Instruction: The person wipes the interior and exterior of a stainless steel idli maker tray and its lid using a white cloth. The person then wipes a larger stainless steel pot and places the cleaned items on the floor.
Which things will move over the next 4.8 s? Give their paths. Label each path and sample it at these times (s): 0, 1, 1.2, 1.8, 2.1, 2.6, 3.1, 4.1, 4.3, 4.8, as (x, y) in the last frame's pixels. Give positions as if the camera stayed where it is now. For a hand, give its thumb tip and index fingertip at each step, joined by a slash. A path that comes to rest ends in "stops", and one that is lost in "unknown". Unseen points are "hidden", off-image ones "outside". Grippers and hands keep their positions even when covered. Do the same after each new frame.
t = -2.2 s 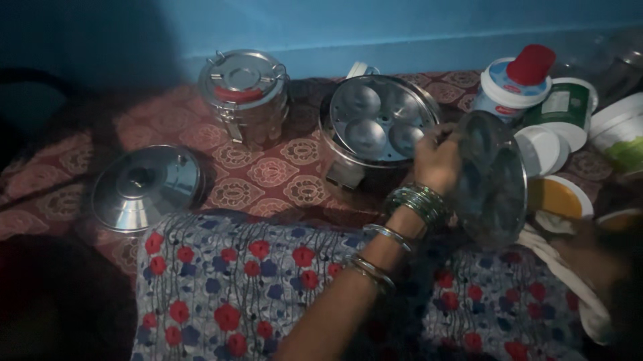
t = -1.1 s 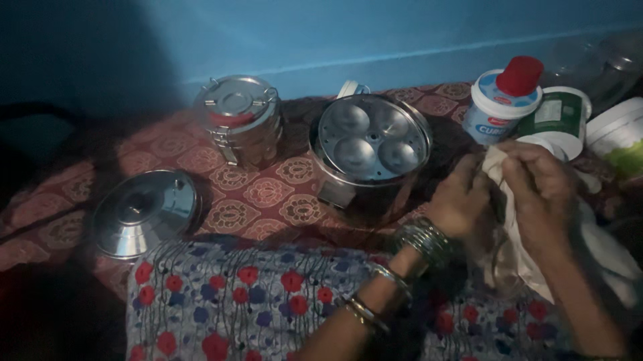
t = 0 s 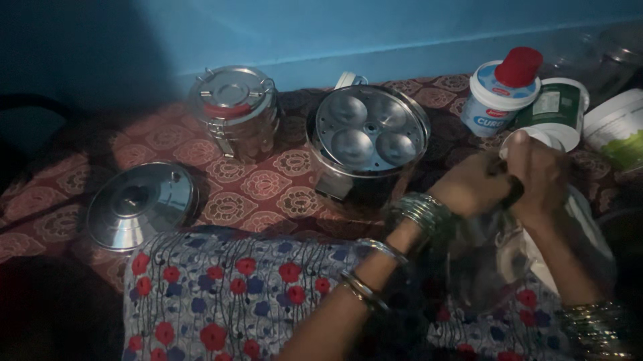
stainless steel idli tray: (490, 246) (491, 222) (488, 230) (486, 235) (487, 238) (490, 233) (490, 234) (494, 235) stops
white cloth: (568, 231) (547, 241) (546, 199) (550, 219) (524, 190) (522, 192) (525, 200) (525, 196) (533, 201) (522, 210)
left hand: (514, 189)/(504, 165) (473, 162)/(476, 157) (486, 158)/(480, 158) (481, 171)/(479, 164) (492, 166)/(492, 157) (484, 167)/(483, 162) (484, 170)/(482, 164) (488, 184)/(494, 163) (488, 182)/(492, 170) (503, 170)/(501, 170)
right hand: (520, 147)/(515, 163) (543, 189)/(546, 172) (510, 181)/(508, 168) (532, 190)/(535, 185) (511, 173)/(520, 167) (506, 182)/(509, 179) (518, 179)/(527, 172) (513, 172)/(525, 166) (526, 199)/(533, 192) (527, 199)/(542, 192)

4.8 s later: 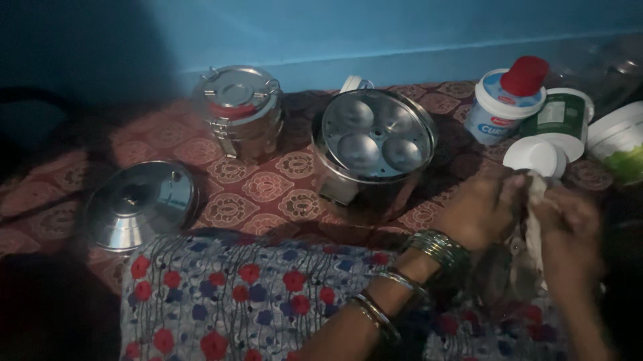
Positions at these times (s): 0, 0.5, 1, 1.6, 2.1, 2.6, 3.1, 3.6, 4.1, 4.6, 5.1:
stainless steel idli tray: (507, 249) (508, 244) (506, 243) (507, 243) (503, 249) (506, 236) (506, 240) (511, 240) (512, 247) (512, 246) (504, 237)
white cloth: (535, 221) (540, 224) (553, 207) (544, 189) (553, 228) (542, 239) (547, 233) (552, 234) (556, 213) (552, 249) (538, 244)
left hand: (520, 179)/(516, 178) (502, 178)/(499, 173) (505, 188)/(507, 173) (524, 192)/(519, 177) (498, 185)/(501, 174) (493, 178)/(492, 173) (508, 180)/(506, 171) (511, 186)/(509, 176) (512, 195)/(518, 183) (491, 187)/(495, 180) (483, 184)/(486, 174)
right hand: (541, 210)/(556, 203) (521, 237)/(524, 227) (547, 194)/(548, 190) (547, 182)/(551, 172) (542, 228)/(560, 221) (529, 240)/(530, 226) (552, 223)/(559, 212) (551, 213)/(563, 211) (550, 193)/(552, 180) (539, 242)/(552, 228) (524, 253)/(530, 241)

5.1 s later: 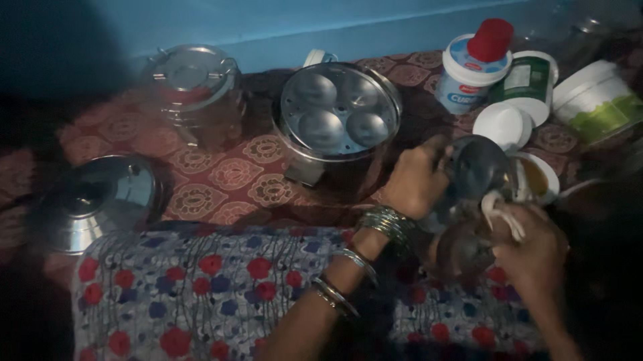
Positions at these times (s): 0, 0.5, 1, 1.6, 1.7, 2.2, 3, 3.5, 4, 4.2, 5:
stainless steel idli tray: (470, 209) (469, 214) (479, 214) (477, 213) (484, 212) (482, 208) (481, 215) (475, 215) (471, 214) (475, 218) (479, 215)
white cloth: (504, 213) (510, 209) (526, 187) (510, 149) (533, 163) (500, 202) (526, 185) (533, 181) (510, 152) (526, 184) (521, 198)
left hand: (447, 158)/(449, 147) (449, 166)/(450, 147) (463, 168)/(465, 157) (462, 173)/(470, 148) (461, 176)/(467, 150) (456, 172)/(454, 154) (457, 186)/(455, 159) (458, 179)/(451, 159) (463, 163)/(461, 154) (458, 175)/(460, 159) (463, 176)/(455, 159)
right hand: (492, 223)/(497, 210) (512, 216)/(513, 199) (526, 188)/(538, 173) (510, 155)/(515, 143) (525, 154)/(530, 142) (510, 235)/(502, 201) (528, 198)/(537, 180) (529, 188)/(536, 174) (512, 156)/(512, 143) (513, 186)/(517, 173) (510, 226)/(511, 209)

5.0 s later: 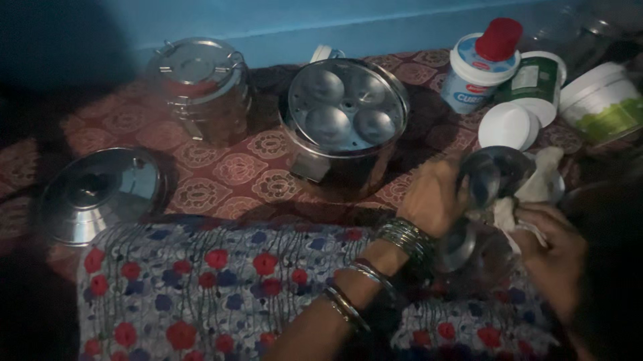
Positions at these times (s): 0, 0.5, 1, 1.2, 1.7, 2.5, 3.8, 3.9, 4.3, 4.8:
stainless steel idli tray: (482, 219) (486, 228) (481, 224) (477, 222) (486, 226) (488, 221) (488, 207) (483, 210) (486, 208) (488, 207)
white cloth: (524, 203) (531, 163) (531, 152) (516, 151) (523, 220) (513, 221) (575, 194) (536, 187) (522, 188) (525, 200)
left hand: (467, 180)/(459, 164) (472, 188)/(462, 170) (475, 189)/(477, 165) (475, 179)/(475, 161) (476, 179)/(469, 165) (469, 175)/(460, 162) (493, 137)/(463, 163) (497, 137)/(472, 156) (507, 149)/(490, 166) (502, 150)/(481, 170)
right hand: (513, 230)/(514, 213) (523, 170)/(538, 158) (532, 159)/(541, 138) (518, 162)/(521, 155) (509, 242)/(520, 232) (491, 239)/(499, 231) (593, 144)/(588, 133) (537, 157)/(535, 145) (535, 132)/(536, 126) (549, 136)/(521, 145)

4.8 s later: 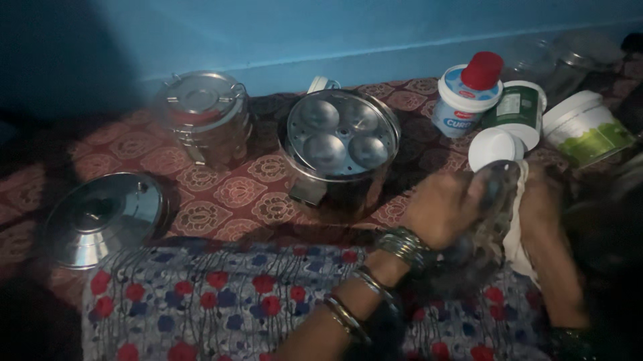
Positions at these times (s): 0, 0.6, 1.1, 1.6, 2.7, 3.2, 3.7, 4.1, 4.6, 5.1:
stainless steel idli tray: (478, 229) (472, 241) (474, 237) (474, 228) (466, 237) (449, 228) (448, 237) (454, 230) (446, 232) (444, 221)
white cloth: (517, 221) (520, 221) (514, 210) (526, 217) (516, 222) (511, 215) (492, 237) (500, 235) (497, 253) (512, 249)
left hand: (488, 176)/(471, 193) (475, 195)/(461, 190) (467, 200)/(484, 166) (478, 179)/(465, 171) (458, 180)/(455, 184) (417, 163)/(416, 181) (414, 177)/(413, 191) (421, 171)/(420, 184) (420, 177)/(419, 189) (416, 174)/(416, 183)
right hand: (537, 160)/(511, 168) (532, 181)/(525, 179) (523, 147)/(513, 162) (516, 163)/(518, 151) (545, 179)/(512, 178) (529, 194)/(540, 171) (475, 247)/(469, 241) (499, 230)/(503, 220) (454, 242)/(456, 232) (442, 246)/(451, 230)

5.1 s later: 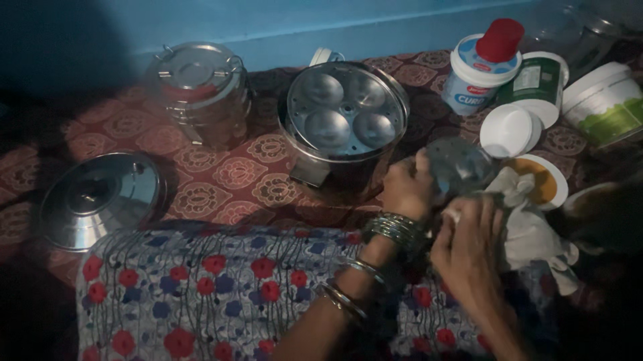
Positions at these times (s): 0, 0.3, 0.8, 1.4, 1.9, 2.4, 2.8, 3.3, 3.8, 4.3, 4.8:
stainless steel idli tray: (452, 201) (472, 190) (504, 189) (495, 205) (485, 205) (479, 208) (481, 209) (485, 207) (484, 210) (467, 205) (449, 203)
white cloth: (524, 229) (542, 218) (521, 216) (543, 212) (551, 238) (528, 184) (525, 178) (548, 241) (528, 181) (521, 150) (536, 208)
left hand: (425, 151)/(423, 161) (466, 142)/(460, 159) (510, 159)/(502, 162) (494, 157)/(471, 162) (502, 148)/(479, 138) (475, 154)/(458, 155) (483, 157)/(460, 158) (494, 162)/(475, 142) (483, 161)/(467, 152) (461, 154)/(444, 165) (429, 151)/(422, 173)
right hand: (450, 226)/(460, 209) (512, 176)/(521, 166) (551, 142)/(526, 139) (531, 140)/(517, 152) (496, 142)/(498, 143) (542, 140)/(522, 168) (532, 135)/(519, 149) (517, 123)/(509, 145) (551, 141)/(531, 155) (532, 141)/(514, 149) (501, 166)/(501, 159)

